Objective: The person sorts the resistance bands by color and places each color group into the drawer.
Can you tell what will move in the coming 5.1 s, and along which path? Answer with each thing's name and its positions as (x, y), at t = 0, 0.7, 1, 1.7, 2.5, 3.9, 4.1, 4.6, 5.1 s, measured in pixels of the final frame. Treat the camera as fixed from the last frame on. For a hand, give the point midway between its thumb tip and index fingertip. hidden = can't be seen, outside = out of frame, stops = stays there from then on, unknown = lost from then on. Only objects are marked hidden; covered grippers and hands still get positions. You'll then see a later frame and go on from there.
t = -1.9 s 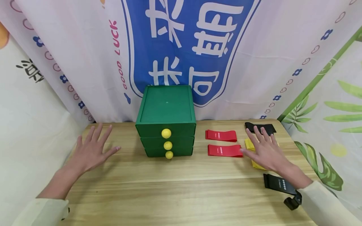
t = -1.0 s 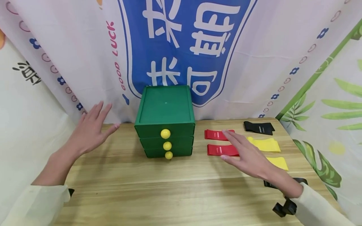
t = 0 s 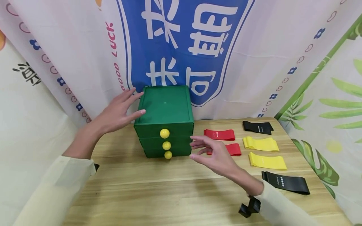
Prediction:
green drawer with yellow knob: (165, 131) (165, 131) (165, 131) (164, 130) (163, 135) (163, 151) stops
right hand: (186, 147) (169, 141) (165, 139) (158, 135) (158, 141) (157, 172) (157, 172) (165, 174) (191, 159)

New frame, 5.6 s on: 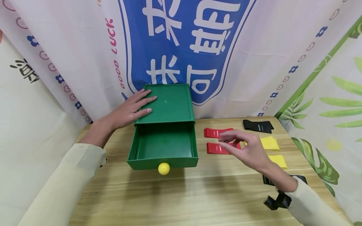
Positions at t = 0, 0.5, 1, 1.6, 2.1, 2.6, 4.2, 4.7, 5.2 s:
red resistance band: (221, 148) (221, 148) (221, 148) (221, 148) (224, 148) (224, 147) (232, 137) (231, 127) (226, 118)
right hand: (216, 142) (223, 141) (229, 142) (229, 145) (231, 148) (231, 147) (232, 128) (232, 115) (224, 105)

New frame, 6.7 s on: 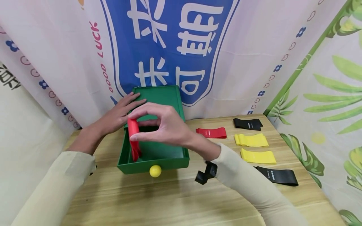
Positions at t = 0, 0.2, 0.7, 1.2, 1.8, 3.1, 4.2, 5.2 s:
red resistance band: (134, 139) (134, 142) (150, 147) (155, 147) (160, 148) stops
red resistance band: (212, 133) (212, 133) (212, 133) (212, 133) (212, 133) (212, 133) (212, 133) (204, 134)
right hand: (127, 127) (127, 131) (146, 137) (158, 139) (169, 132) (205, 126) (218, 133) (217, 133)

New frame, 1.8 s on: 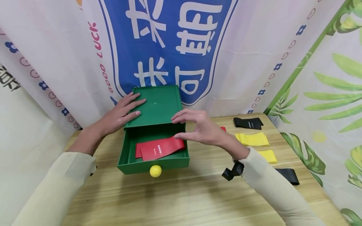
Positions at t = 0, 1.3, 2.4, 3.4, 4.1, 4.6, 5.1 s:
red resistance band: (223, 129) (223, 129) (223, 129) (199, 134) (201, 133) (201, 133) (190, 134)
right hand: (169, 131) (205, 125) (218, 132) (217, 132) (217, 127) (217, 123) (216, 121)

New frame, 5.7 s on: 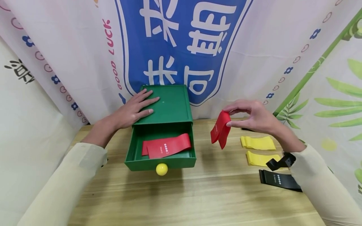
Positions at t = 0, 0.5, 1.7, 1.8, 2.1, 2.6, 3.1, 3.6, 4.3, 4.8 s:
red resistance band: (221, 129) (215, 129) (168, 129) (166, 130) (153, 136) (157, 144) (163, 145) stops
right hand: (221, 119) (216, 117) (165, 115) (160, 117) (148, 123) (159, 136) (171, 138) (176, 140) (174, 148) (169, 169)

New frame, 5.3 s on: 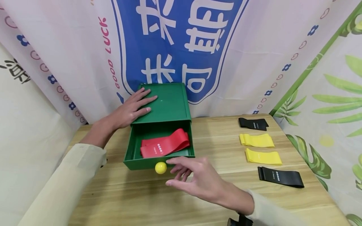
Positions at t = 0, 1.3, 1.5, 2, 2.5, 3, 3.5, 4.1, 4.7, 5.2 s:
green drawer with yellow knob: (161, 149) (160, 144) (160, 142) (161, 136) (162, 129) stops
right hand: (162, 175) (156, 160) (156, 155) (157, 144) (157, 134) (157, 133) (162, 139) (160, 147) (158, 145) (159, 153)

